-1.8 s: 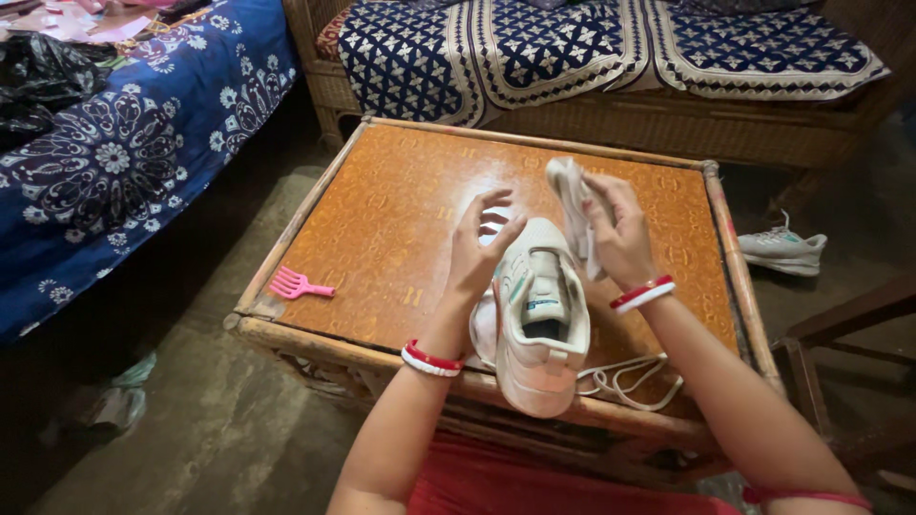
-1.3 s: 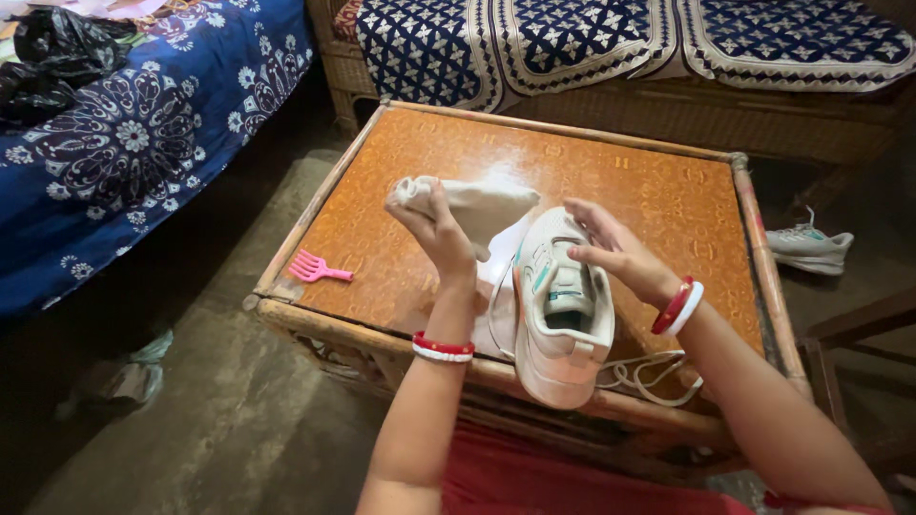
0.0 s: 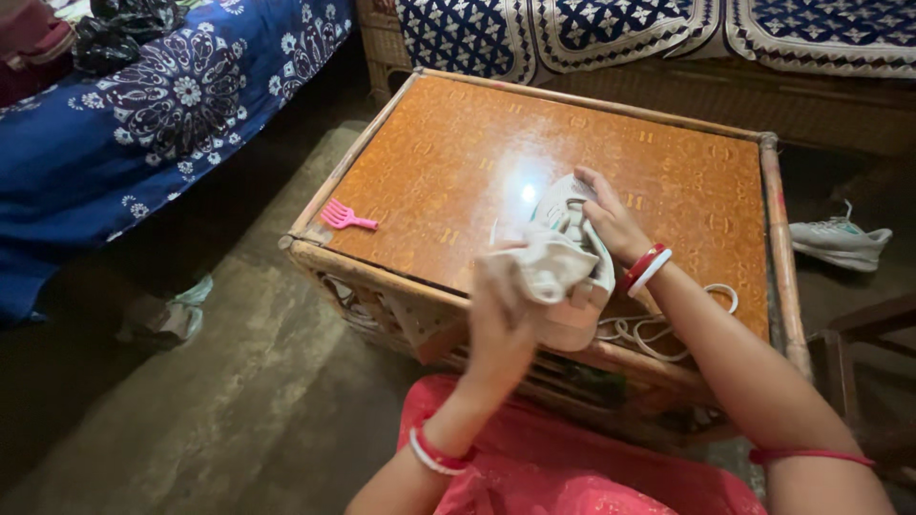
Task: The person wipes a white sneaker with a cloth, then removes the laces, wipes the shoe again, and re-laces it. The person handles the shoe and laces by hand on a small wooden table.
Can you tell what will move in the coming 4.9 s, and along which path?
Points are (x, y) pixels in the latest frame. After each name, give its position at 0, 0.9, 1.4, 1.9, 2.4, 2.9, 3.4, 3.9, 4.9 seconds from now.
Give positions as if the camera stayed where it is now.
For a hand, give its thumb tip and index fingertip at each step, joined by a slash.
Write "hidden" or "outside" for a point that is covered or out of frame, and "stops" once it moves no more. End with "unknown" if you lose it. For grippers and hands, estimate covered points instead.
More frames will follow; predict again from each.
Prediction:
white cloth: (544, 267) (562, 193) (576, 166) (635, 160) (591, 172) (601, 166) (620, 186) (622, 174) (644, 184)
left hand: (535, 294)/(522, 252) (567, 208)/(556, 191) (578, 178)/(579, 159) (594, 122)/(624, 119) (585, 212)/(562, 127) (589, 203)/(588, 138) (587, 201)/(587, 150) (590, 182)/(587, 160) (587, 183)/(587, 169)
right hand: (588, 208)/(576, 172) (583, 199)/(579, 167) (593, 199)/(587, 158) (655, 156)/(656, 134) (594, 177)/(580, 167) (611, 181)/(601, 162) (617, 222)/(625, 179) (616, 186)/(639, 160) (765, 212)/(776, 223)

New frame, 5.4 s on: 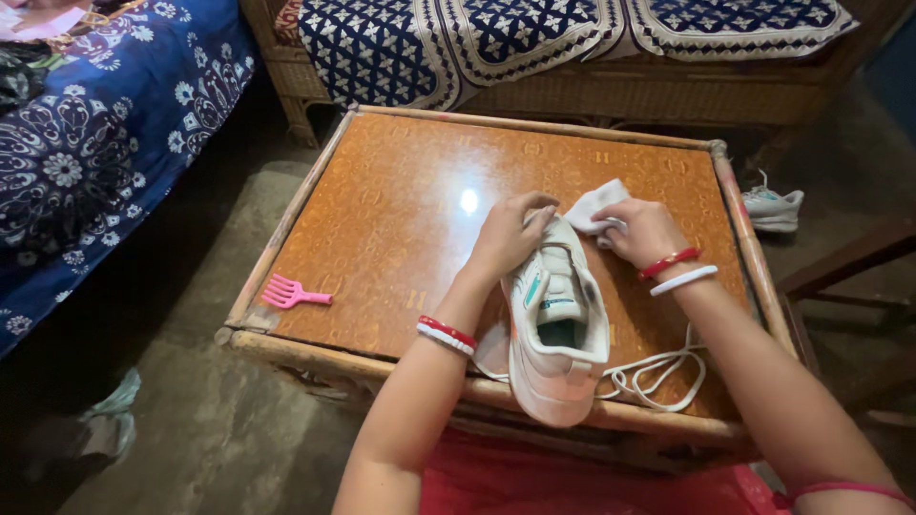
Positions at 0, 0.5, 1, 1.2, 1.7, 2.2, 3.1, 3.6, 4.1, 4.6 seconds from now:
white sneaker with teal accents: (555, 318) (548, 316) (543, 308) (546, 253) (567, 157) (543, 147) (520, 141) (545, 155) (562, 155) (540, 157)
white cloth: (598, 209) (597, 216) (615, 228) stops
left hand: (550, 209)/(553, 204) (528, 196)/(529, 194) (529, 212)/(491, 258) (533, 200)/(497, 218) (541, 191)/(513, 149) (502, 196)/(491, 170) (487, 190)/(476, 170) (520, 207)/(505, 186) (527, 215)/(514, 190) (538, 205)/(501, 168)
right hand: (602, 231)/(594, 213) (607, 226)/(595, 215) (571, 252)/(572, 291) (572, 227)/(558, 242) (586, 233)/(607, 146) (576, 230)/(587, 162) (644, 184)/(628, 172) (568, 159)/(567, 155) (567, 160)/(566, 148) (557, 178)/(546, 160)

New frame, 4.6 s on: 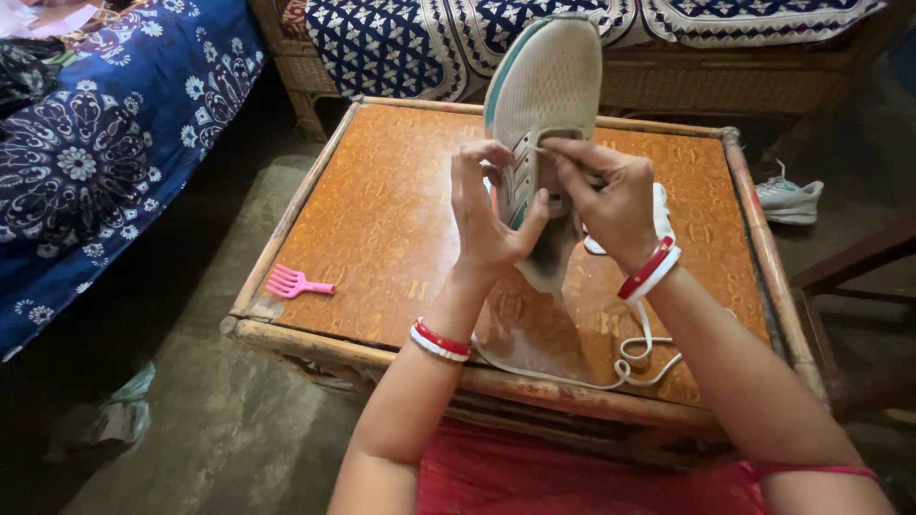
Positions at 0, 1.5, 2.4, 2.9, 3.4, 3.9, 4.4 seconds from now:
white sneaker with teal accents: (544, 140) (545, 148) (557, 144) (558, 144) (565, 142) (573, 143) (578, 142)
white shoelace: (644, 349) (644, 351) (630, 342) (628, 342) (627, 337) stops
left hand: (543, 189)/(505, 152) (509, 177)/(511, 137) (528, 193)/(516, 178) (535, 196)/(523, 179) (541, 196)/(530, 177) (544, 202)/(537, 182) (549, 204)/(540, 183)
right hand: (561, 162)/(551, 145) (538, 160)/(553, 152) (544, 158)/(556, 149) (550, 155)/(554, 142) (562, 161)/(566, 146) (564, 168)/(578, 147) (579, 160)/(584, 151)

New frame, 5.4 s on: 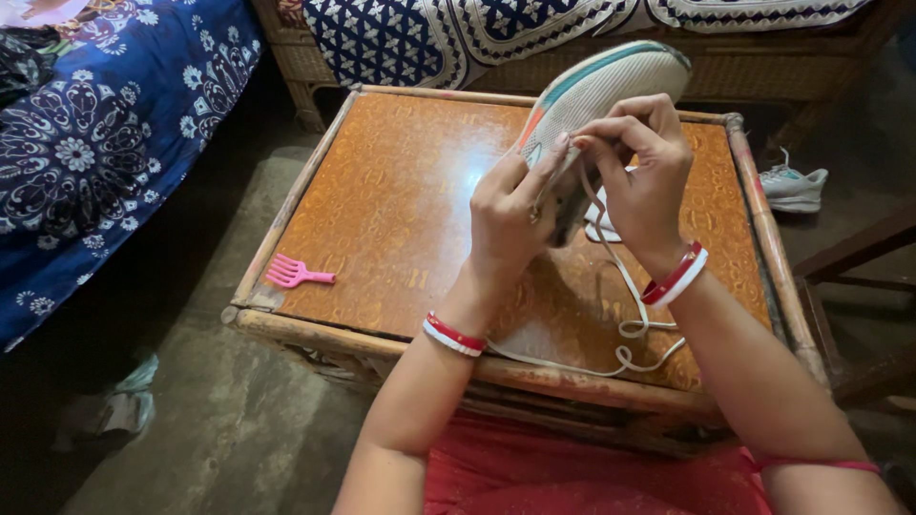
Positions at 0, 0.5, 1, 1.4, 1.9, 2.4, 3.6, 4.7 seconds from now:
white sneaker with teal accents: (587, 129) (556, 163) (512, 188) stops
white shoelace: (635, 323) (631, 320) (656, 297) (627, 282) (645, 287) (620, 276) (566, 289) (563, 278)
left hand: (541, 184)/(566, 131) (522, 174)/(550, 143) (521, 183)/(533, 175) (521, 185)/(533, 175) (519, 184)/(529, 174) (521, 186)/(533, 175) (534, 185)/(537, 178) (535, 184)/(536, 176)
right hand: (581, 134)/(588, 127) (732, 93)/(740, 91) (655, 129)/(652, 121) (563, 188)/(565, 181) (652, 132)/(653, 133) (572, 174)/(568, 161) (597, 157)/(595, 155) (546, 203)/(545, 204)

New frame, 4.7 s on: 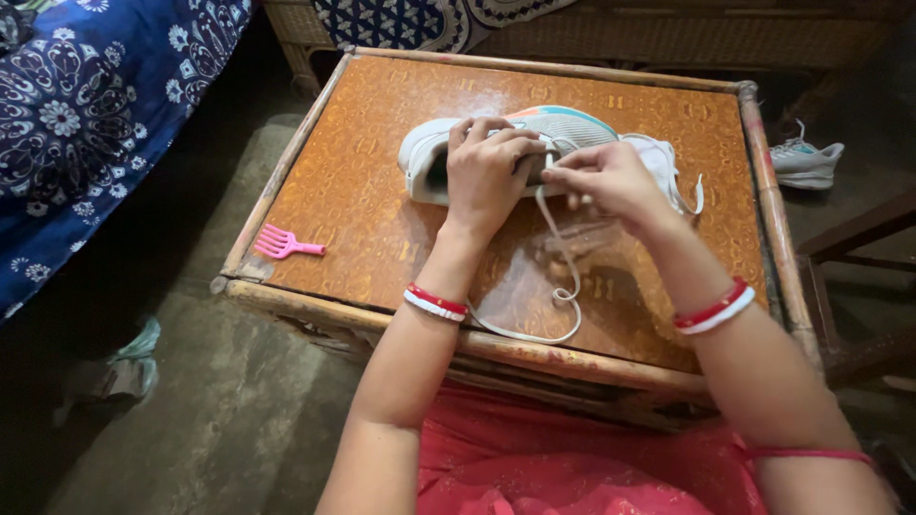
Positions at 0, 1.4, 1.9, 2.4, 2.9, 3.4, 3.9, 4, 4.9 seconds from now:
white sneaker with teal accents: (512, 157) (511, 158) (510, 154) (511, 155) (515, 155) (507, 149) (503, 132) stops
white shoelace: (564, 255) (563, 275) (557, 235) (557, 221) (561, 219) (556, 253) (544, 240) (544, 240) (546, 145)
left hand: (537, 156)/(538, 148) (533, 157)/(536, 148) (533, 154)/(534, 146) (531, 148)/(534, 141) (516, 123)/(529, 122) (531, 135)/(525, 136) (536, 164)/(527, 166) (535, 166)/(516, 170) (530, 126)/(532, 148)
right hand: (548, 177)/(547, 178) (562, 145)/(569, 144) (725, 50)/(727, 66) (734, 110)/(688, 115) (506, 325)/(502, 312) (576, 145)/(580, 147) (571, 159)/(566, 153) (570, 166)/(565, 161) (627, 116)/(624, 111)

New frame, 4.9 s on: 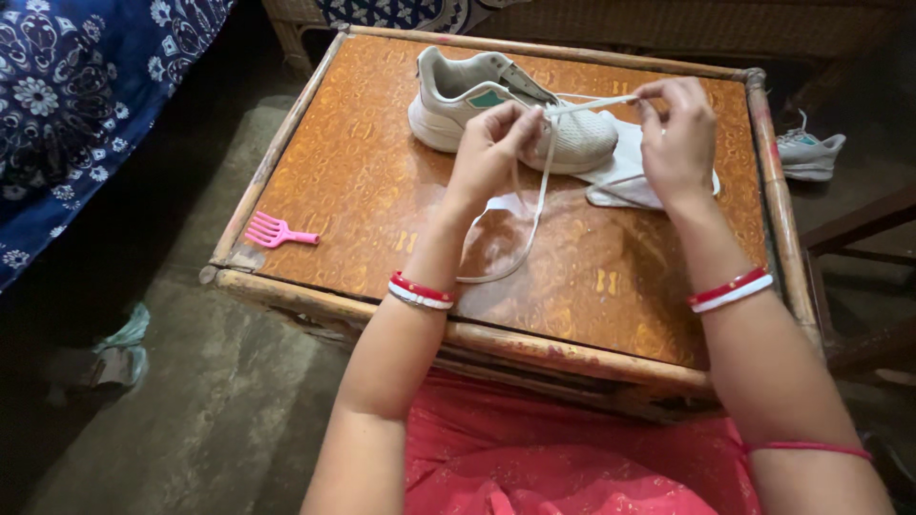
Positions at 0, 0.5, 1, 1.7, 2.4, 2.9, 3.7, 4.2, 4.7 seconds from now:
white sneaker with teal accents: (510, 114) (510, 110) (532, 154) stops
white shoelace: (555, 129) (556, 175) (615, 190) (613, 179) (588, 110) (542, 174) (568, 148) (571, 148) (559, 158)
left hand: (539, 108)/(541, 131) (562, 124)/(549, 113) (542, 114)/(529, 115) (611, 210)/(608, 192) (465, 59)/(478, 89) (504, 90)/(521, 110) (554, 124)/(554, 140) (542, 115)/(548, 123) (559, 131)/(557, 139)
right hand: (641, 100)/(638, 95) (575, 157)/(564, 108) (719, 84)/(700, 59) (680, 88)/(657, 103) (721, 86)/(724, 53) (723, 82)/(733, 36) (619, 90)/(613, 87) (662, 99)/(664, 48) (575, 130)/(571, 115)

